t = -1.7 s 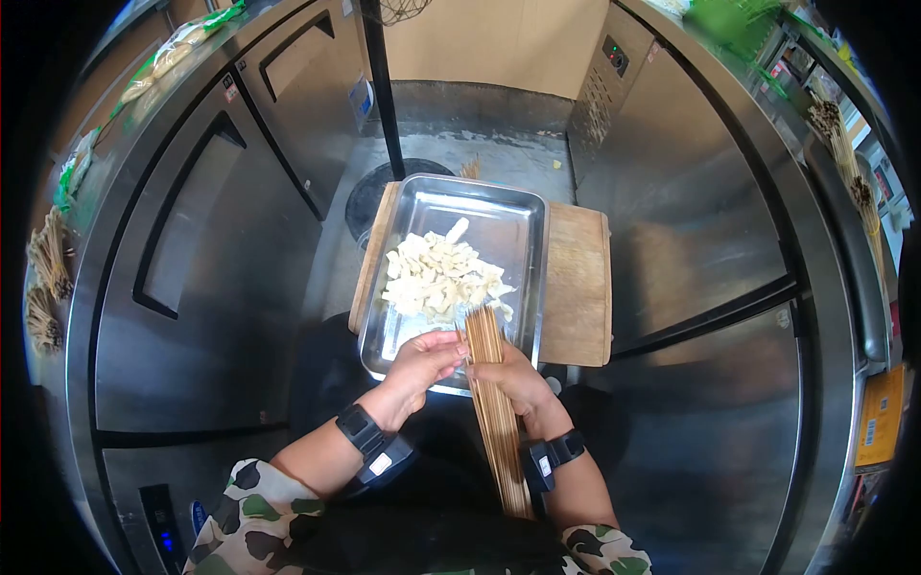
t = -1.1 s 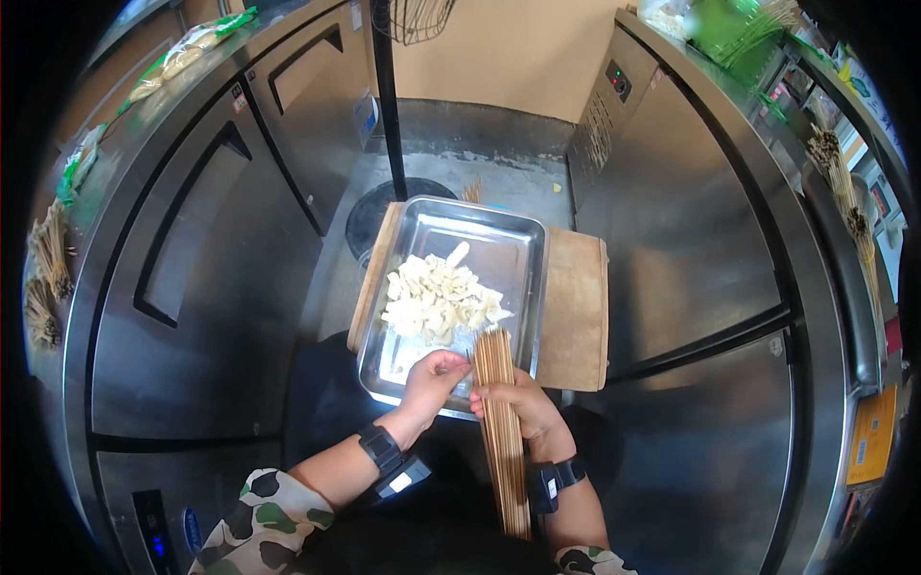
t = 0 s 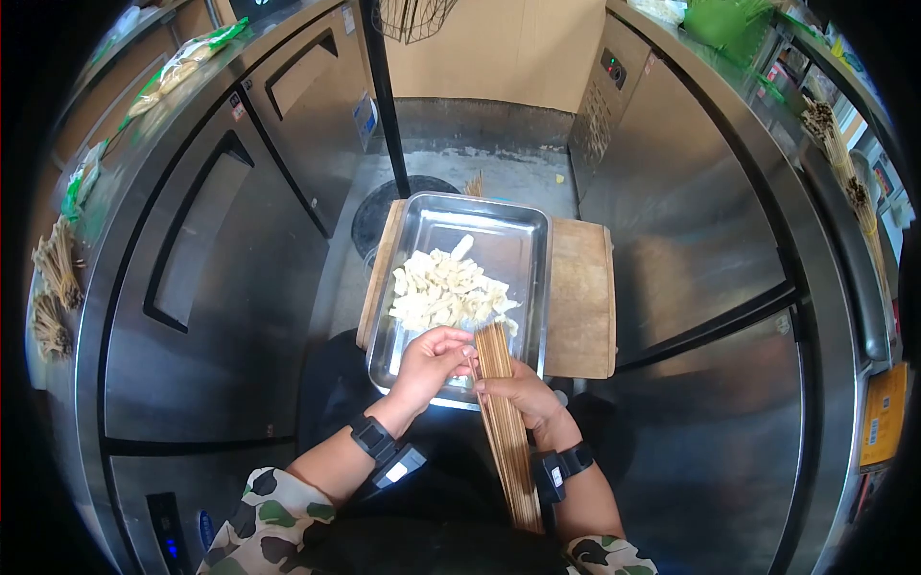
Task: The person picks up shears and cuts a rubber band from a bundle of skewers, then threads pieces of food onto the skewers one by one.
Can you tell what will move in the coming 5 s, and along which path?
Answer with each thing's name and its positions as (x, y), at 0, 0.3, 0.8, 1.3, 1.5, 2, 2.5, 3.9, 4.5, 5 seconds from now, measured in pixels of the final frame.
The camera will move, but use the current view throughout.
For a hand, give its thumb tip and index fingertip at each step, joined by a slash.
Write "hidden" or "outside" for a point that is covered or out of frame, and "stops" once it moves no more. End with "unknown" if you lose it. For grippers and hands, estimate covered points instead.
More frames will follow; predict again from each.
pale food slice: hidden hidden hidden (447, 333) (458, 332) (457, 333) (463, 341) (470, 375) hidden hidden
left hand: (465, 346)/(469, 334) (418, 327)/(423, 321) (455, 336)/(455, 328) (445, 340)/(445, 330) (454, 339)/(457, 331) (454, 339)/(455, 332) (458, 345)/(461, 335) (468, 361)/(467, 362) (464, 344)/(462, 341) (468, 344)/(467, 346)

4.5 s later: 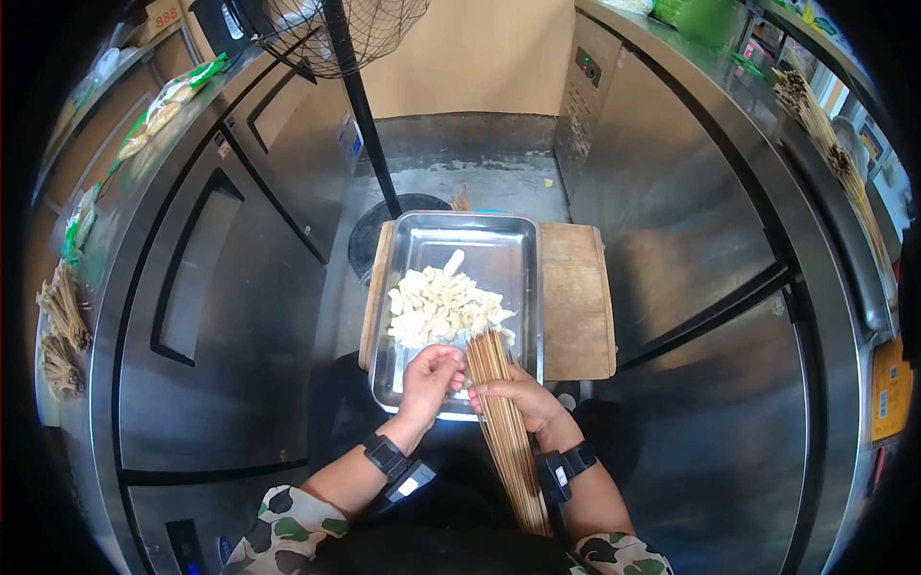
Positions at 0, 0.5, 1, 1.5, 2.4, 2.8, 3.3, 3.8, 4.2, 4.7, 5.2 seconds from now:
pale food slice: hidden hidden hidden hidden hidden (424, 335) (426, 337) (443, 343) (448, 341) (460, 353) (454, 355)
left hand: (460, 357)/(458, 354) (464, 357)/(463, 359) (457, 360)/(458, 357) (465, 364)/(464, 351) (415, 334)/(419, 324) (414, 338)/(419, 331) (423, 341)/(423, 336) (441, 340)/(442, 337) (445, 340)/(446, 332) (453, 358)/(452, 350) (451, 349)/(448, 339)

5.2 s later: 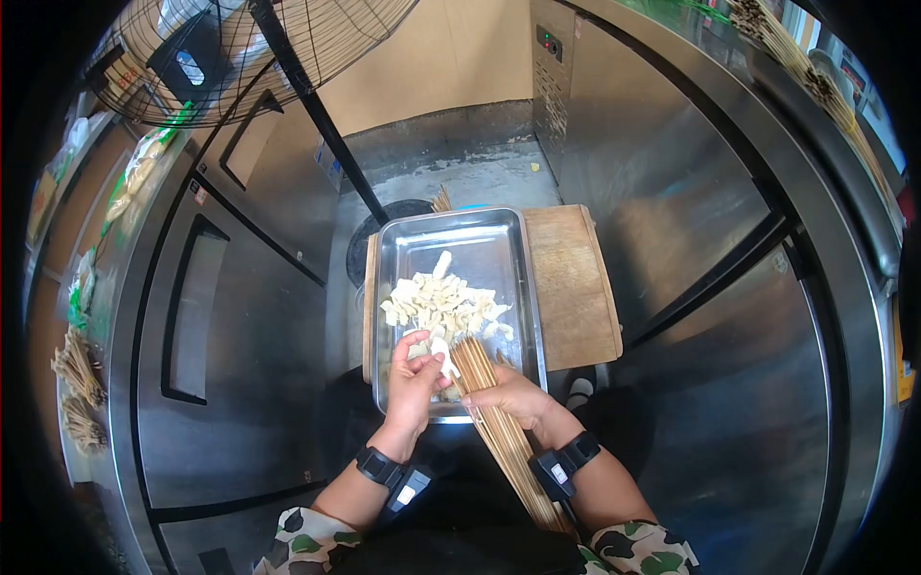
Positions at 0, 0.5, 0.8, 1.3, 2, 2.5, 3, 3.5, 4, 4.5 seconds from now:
bundle of bamboo skewers: (502, 434) (501, 434) (502, 434) (500, 433) (500, 435) (501, 434) (499, 434) (500, 430) (499, 428) (480, 438)
pale food slice: (445, 359) (457, 385) (457, 384) (449, 379) (447, 379) (454, 382) (456, 385) (461, 390) hidden hidden
left hand: (441, 355)/(437, 345) (446, 373)/(449, 370) (446, 374)/(445, 365) (436, 371)/(440, 363) (435, 370)/(441, 362) (445, 376)/(448, 367) (451, 382)/(439, 368) (460, 388)/(455, 384) (470, 385)/(471, 377) (452, 363)/(460, 365)

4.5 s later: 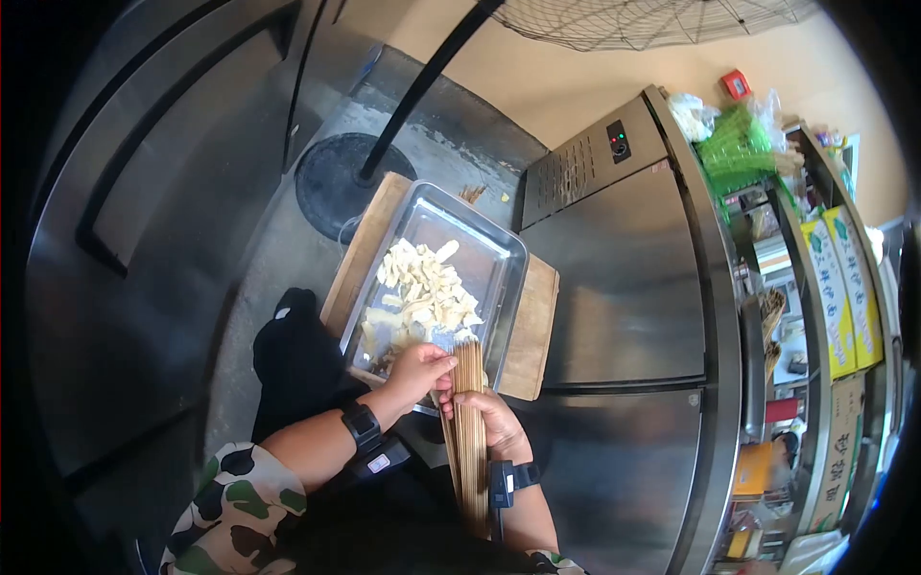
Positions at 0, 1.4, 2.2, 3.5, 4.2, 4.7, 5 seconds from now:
pale food slice: hidden hidden (417, 356) (420, 339) (426, 353) (428, 366) (429, 373)
left hand: (454, 358)/(454, 361) (404, 327)/(408, 316) (422, 355)/(419, 351) (419, 343)/(423, 330) (423, 349)/(421, 339) (426, 353)/(428, 352) (427, 359)/(428, 358)
right hand: (459, 398)/(447, 390) (447, 405)/(443, 384) (444, 403)/(438, 382) (432, 402)/(428, 378) stops

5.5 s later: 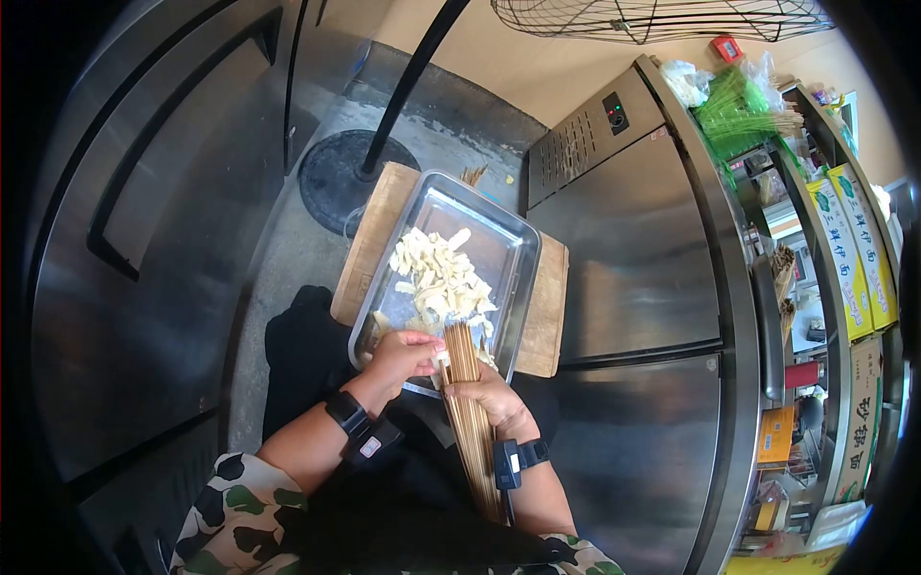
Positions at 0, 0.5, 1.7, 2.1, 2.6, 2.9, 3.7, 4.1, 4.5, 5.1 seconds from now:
pale food slice: (442, 356) (440, 348) (442, 351) (446, 344) (448, 353) (448, 352) (435, 336) (434, 330) (440, 340) (442, 346)
left hand: (439, 344)/(441, 345) (434, 337)/(436, 329) (437, 344)/(439, 338) (442, 344)/(438, 340) (447, 355)/(445, 352) (444, 349)/(446, 347) (429, 328)/(427, 325) (433, 325)/(430, 317) (438, 336)/(439, 331) (435, 337)/(438, 333)

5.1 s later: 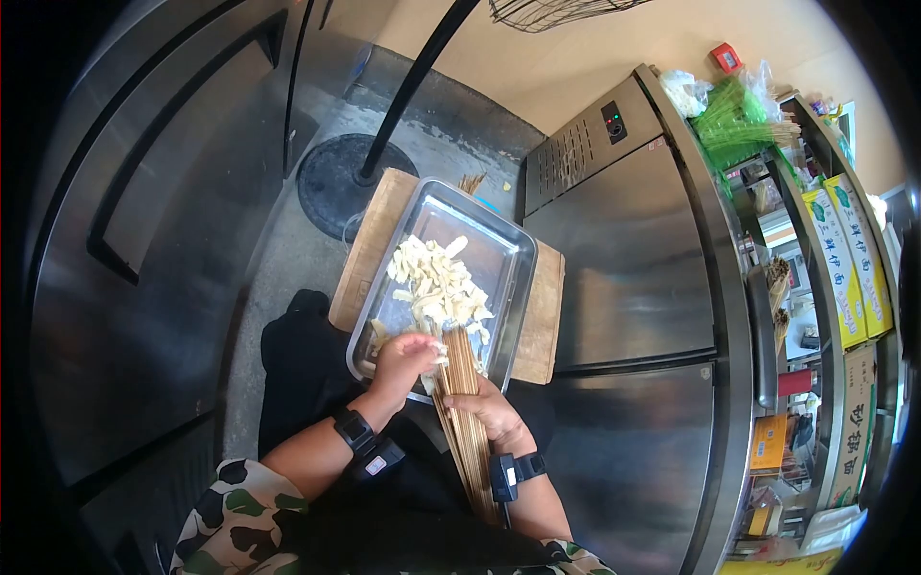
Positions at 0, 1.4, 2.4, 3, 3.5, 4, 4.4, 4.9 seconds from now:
bundle of bamboo skewers: (468, 424) (466, 425) (478, 425) (472, 419) (478, 421) (493, 420) stops
left hand: (433, 345)/(436, 341) (427, 328)/(429, 328) (441, 349)/(439, 350) (448, 365)/(450, 359) (447, 352)/(445, 354) (461, 353)/(455, 326) (465, 353)/(464, 333) (426, 327)/(434, 310)
right hand: (446, 400)/(442, 378) (447, 405)/(438, 375) (459, 398)/(459, 376) (455, 391)/(446, 379) (456, 394)/(450, 377) (474, 387)/(470, 379) (477, 389)/(471, 378) (482, 394)/(477, 381)

